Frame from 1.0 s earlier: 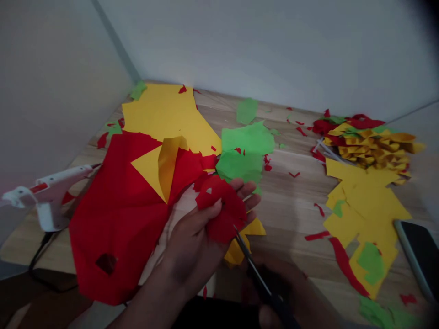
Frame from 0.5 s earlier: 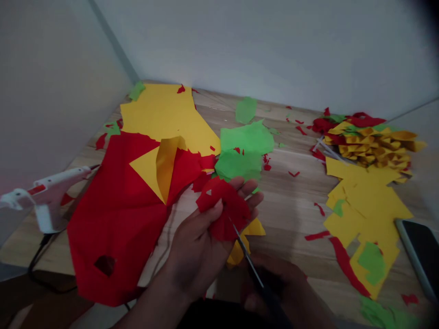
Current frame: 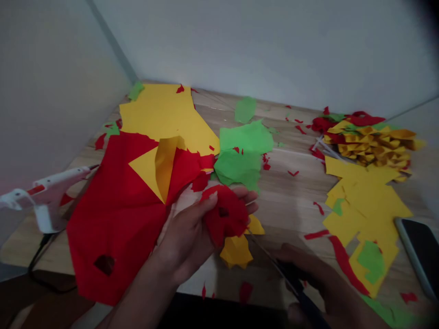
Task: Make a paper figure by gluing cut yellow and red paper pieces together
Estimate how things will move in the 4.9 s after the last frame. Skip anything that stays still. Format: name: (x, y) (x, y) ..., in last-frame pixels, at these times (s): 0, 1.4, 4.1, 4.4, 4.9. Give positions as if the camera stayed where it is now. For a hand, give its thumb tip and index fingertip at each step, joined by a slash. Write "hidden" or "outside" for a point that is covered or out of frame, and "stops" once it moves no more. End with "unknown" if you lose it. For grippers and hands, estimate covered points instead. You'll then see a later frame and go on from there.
small red paper cutout with holes: (225, 216) (225, 198) (241, 200) stops
black-handled scissors: (285, 276) (263, 272) (306, 201) stops
left hand: (218, 195)/(243, 190) (205, 179)/(223, 161) (231, 219)/(226, 196) (228, 223)/(229, 203) unknown
right hand: (289, 311)/(277, 255) (271, 317)/(258, 257) (245, 204)/(248, 211) (245, 204)/(248, 210) (245, 205)/(250, 206)

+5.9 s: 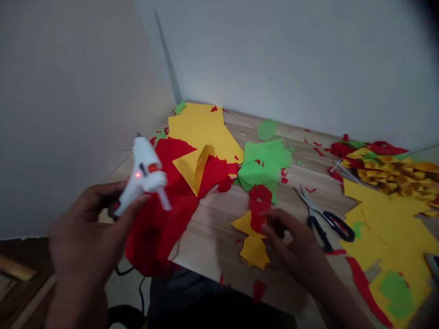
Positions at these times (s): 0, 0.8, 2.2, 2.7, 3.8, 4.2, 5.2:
small red paper cutout with holes: (259, 206) (259, 206) (259, 206) (259, 204) (242, 194) stops
white hot glue gun: (143, 174) (294, 224) (327, 231) (314, 229) (295, 228) (299, 219) (285, 228)
large red paper sheet: (168, 206) (182, 208) (163, 176) stops
left hand: (144, 197)/(126, 187) (178, 213)/(176, 204) (225, 192)/(229, 187) (262, 210)/(259, 187) (241, 193)/(249, 188) (241, 192)/(248, 187) (246, 217)/(254, 205)
right hand: (263, 228)/(260, 216) (285, 240)/(265, 244) (309, 235)/(302, 232) (300, 236)/(296, 260) (295, 241)/(283, 240) (289, 254)/(282, 241) (274, 232)/(276, 245)

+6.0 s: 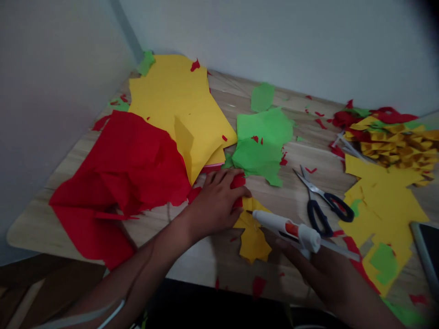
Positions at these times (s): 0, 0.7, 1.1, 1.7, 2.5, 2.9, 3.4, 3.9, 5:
white hot glue gun: (289, 229) (295, 232) (292, 220) (308, 214) (330, 205) (342, 201) (145, 186) outside (31, 177)
left hand: (238, 207)/(250, 196) (238, 208)/(250, 196) (237, 208)/(250, 195) (240, 204)/(253, 186) (231, 177)/(238, 165) (254, 189)/(256, 185) unknown
right hand: (278, 242)/(277, 249) (288, 249)/(282, 234) (279, 233)/(282, 244) unknown

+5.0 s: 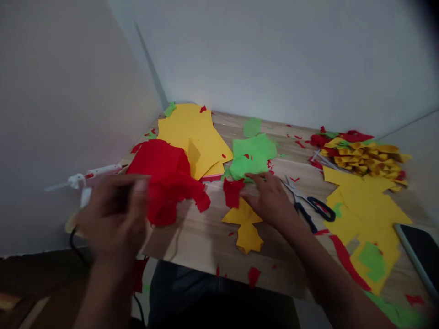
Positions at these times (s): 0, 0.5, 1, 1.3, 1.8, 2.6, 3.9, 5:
small red paper cutout with holes: (233, 193) (233, 192) (245, 182) (251, 189) (247, 194) (240, 197) stops
left hand: (162, 183)/(160, 182) (224, 188)/(225, 174) (243, 178)/(242, 181) (245, 176)/(243, 181) (240, 181)/(237, 186) (236, 210)/(238, 212) (233, 219)/(241, 211) (233, 221)/(243, 210)
right hand: (243, 192)/(245, 178) (245, 184)/(238, 179) (244, 188)/(243, 165) (247, 196)/(245, 193) (248, 202)/(251, 205) (246, 205)/(251, 206) (255, 221)/(245, 211) (250, 219)/(244, 205)

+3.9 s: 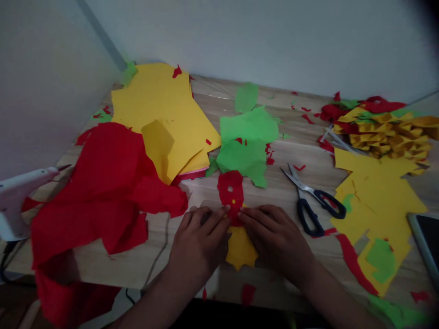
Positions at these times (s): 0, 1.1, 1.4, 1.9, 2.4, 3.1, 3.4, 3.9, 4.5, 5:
small red paper cutout with holes: (231, 195) (231, 194) (231, 194) (231, 203) (228, 204) (233, 209) (232, 212) (233, 209) (235, 208) (234, 216)
left hand: (222, 230)/(232, 218) (222, 231)/(234, 216) (224, 233)/(234, 218) (225, 241)/(232, 225) (224, 246)/(237, 226) (221, 248)/(233, 228) (220, 248)/(228, 232) (218, 244)/(229, 225) (220, 249)/(234, 233) (214, 257)/(228, 245)
right hand: (250, 229)/(236, 217) (243, 226)/(236, 208) (245, 228)/(237, 220) (245, 227)/(235, 219) (241, 228)/(236, 209) (253, 223)/(236, 213) (256, 224)/(237, 218) (257, 230)/(238, 229) (246, 230)/(237, 218) (244, 232)/(241, 219)

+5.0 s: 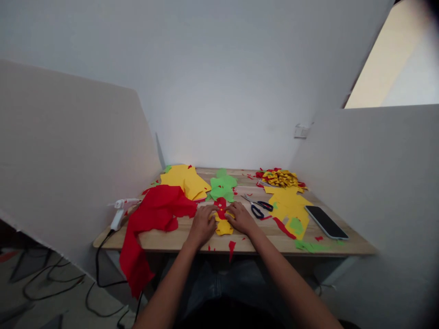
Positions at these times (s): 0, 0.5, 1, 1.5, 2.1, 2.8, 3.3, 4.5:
large red paper sheet: (155, 211) (155, 211) (155, 211) (155, 211) (155, 211) (160, 209) (159, 210) (184, 190)
small red paper scrap: (232, 246) (232, 246) (231, 250) (200, 216) (196, 213) (192, 214) stops
left hand: (213, 218)/(219, 212) (201, 223)/(203, 221) (231, 250)/(232, 250) (201, 213)/(201, 214) (199, 216)/(200, 212) (147, 226)/(142, 223) (140, 226)/(139, 223) (167, 211)/(165, 207)
right hand: (227, 216)/(225, 211) (232, 210)/(230, 211) (233, 211)/(231, 212) (234, 211)/(231, 212) (234, 212)/(231, 213) (211, 203)/(208, 201) unknown

